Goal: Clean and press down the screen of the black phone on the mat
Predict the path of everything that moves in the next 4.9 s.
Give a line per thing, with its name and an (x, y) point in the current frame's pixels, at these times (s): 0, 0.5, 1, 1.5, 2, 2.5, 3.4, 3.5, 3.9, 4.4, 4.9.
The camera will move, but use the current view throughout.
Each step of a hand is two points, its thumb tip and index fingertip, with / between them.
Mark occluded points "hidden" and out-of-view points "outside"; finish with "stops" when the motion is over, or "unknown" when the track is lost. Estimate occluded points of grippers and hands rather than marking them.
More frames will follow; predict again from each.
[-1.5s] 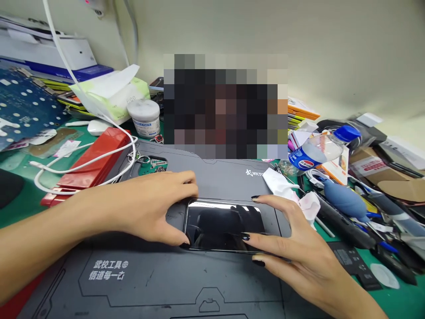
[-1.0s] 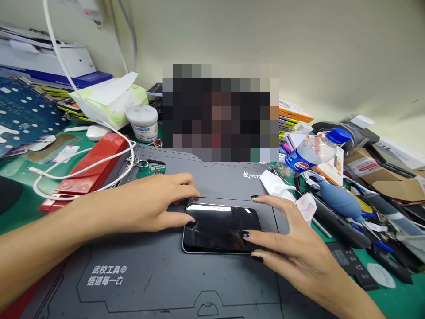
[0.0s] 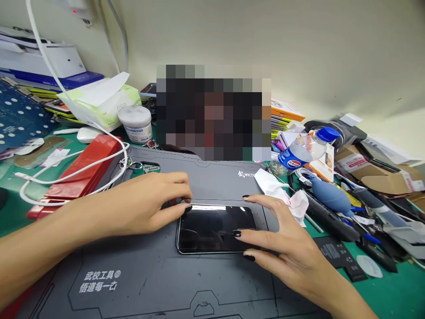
left hand: (184, 201)/(183, 210) (176, 236)/(187, 206) (170, 238)/(181, 212) (174, 243)/(181, 216) (177, 258)/(179, 221) (182, 257)/(178, 222) (183, 257)/(178, 223) (183, 255)/(177, 223) (183, 257)/(176, 226) (184, 237)/(187, 217) (173, 247)/(176, 223)
right hand: (247, 236)/(235, 235) (249, 234)/(235, 232) (251, 235)/(233, 229) (247, 236)/(230, 230) (244, 240)/(230, 231) (250, 244)/(233, 228) (250, 242)/(234, 232) (249, 241)/(234, 232) (249, 243)/(234, 232) (244, 244)/(236, 231) (243, 239)/(234, 234)

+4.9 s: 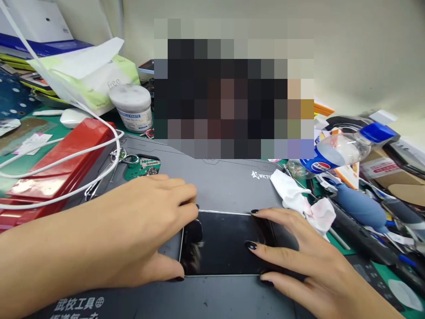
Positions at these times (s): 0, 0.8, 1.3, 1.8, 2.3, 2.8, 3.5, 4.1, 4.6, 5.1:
left hand: (172, 262)/(176, 233) (180, 270)/(187, 230) (175, 270)/(186, 228) (165, 263)/(180, 226) (171, 261)/(177, 235) (171, 267)/(175, 235) (175, 266)/(178, 234) (178, 273)/(177, 237) stops
right hand: (259, 260)/(248, 252) (263, 261)/(247, 252) (259, 261)/(247, 253) (261, 261)/(247, 254) (271, 261)/(253, 244) (274, 262)/(258, 247) (276, 259)/(259, 250) (274, 264)/(258, 250) (275, 262)/(258, 250) (277, 262)/(260, 252)

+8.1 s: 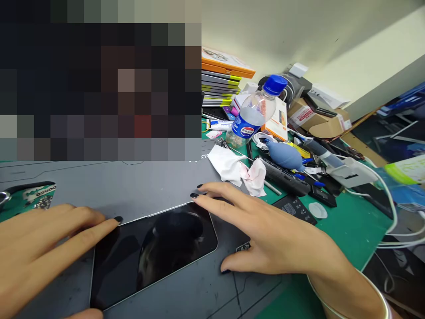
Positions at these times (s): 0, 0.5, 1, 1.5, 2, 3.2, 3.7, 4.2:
white tissue: (227, 165) (227, 165) (227, 165) (227, 165) (228, 154) (206, 192) stops
right hand: (219, 263)/(189, 198) (220, 253)/(198, 182) (228, 224)/(204, 184) (225, 212)/(211, 185) (239, 185)/(229, 163) (213, 242)/(196, 230) (203, 248)/(188, 232) (188, 267)/(175, 236)

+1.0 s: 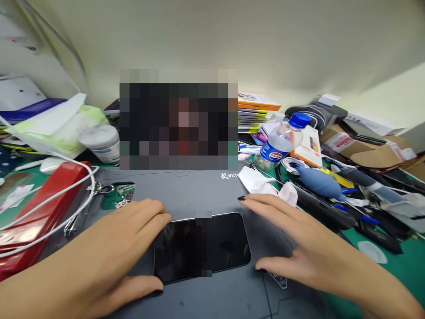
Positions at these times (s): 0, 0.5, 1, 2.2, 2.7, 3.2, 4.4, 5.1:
white tissue: (257, 182) (257, 182) (257, 175) (240, 203) stops
right hand: (258, 242)/(236, 198) (255, 227)/(242, 199) (269, 201)/(259, 182) (243, 255)/(228, 240) (234, 259)/(221, 239) (219, 274)/(210, 241) (241, 281)/(237, 247) (242, 259)/(237, 229)

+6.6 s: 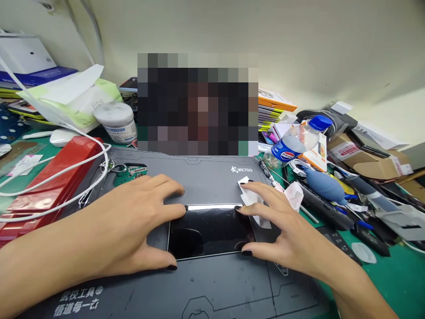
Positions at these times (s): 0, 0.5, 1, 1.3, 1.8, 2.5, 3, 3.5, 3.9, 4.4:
left hand: (168, 251)/(177, 222) (168, 260)/(187, 218) (185, 268)/(199, 213) (187, 222)/(196, 229) (188, 240)/(199, 252) (192, 249)/(210, 253) (205, 252)/(220, 254) (212, 258)/(224, 250) (173, 244)/(176, 234) (170, 231)/(171, 226)
right hand: (240, 241)/(238, 214) (230, 251)/(225, 214) (229, 244)/(223, 204) (261, 218)/(268, 231) (252, 229)/(263, 242) (249, 236)/(256, 248) (243, 240)/(249, 251) (241, 243)/(245, 254) (256, 235)/(264, 245) (251, 241)/(257, 252)

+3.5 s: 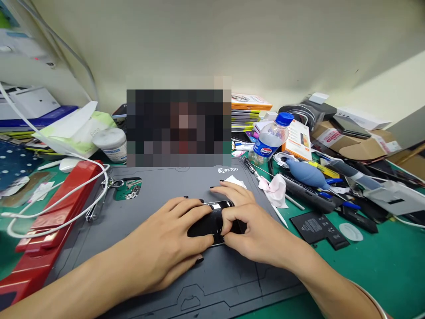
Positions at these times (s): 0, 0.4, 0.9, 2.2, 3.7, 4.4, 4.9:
white tissue: (234, 183) (234, 183) (234, 183) (234, 183) (216, 215) (223, 210) (226, 217)
left hand: (199, 247)/(211, 241) (165, 240)/(168, 232) (161, 228)/(163, 225) (159, 244)/(155, 231) (159, 241)/(152, 234) (163, 195)/(168, 196) (160, 195)/(167, 196)
right hand: (229, 234)/(230, 242) (243, 226)/(247, 233) (237, 231)/(241, 239) (222, 235)/(223, 244) (227, 215)/(217, 225) (233, 209)/(223, 216) (234, 214)/(228, 224)

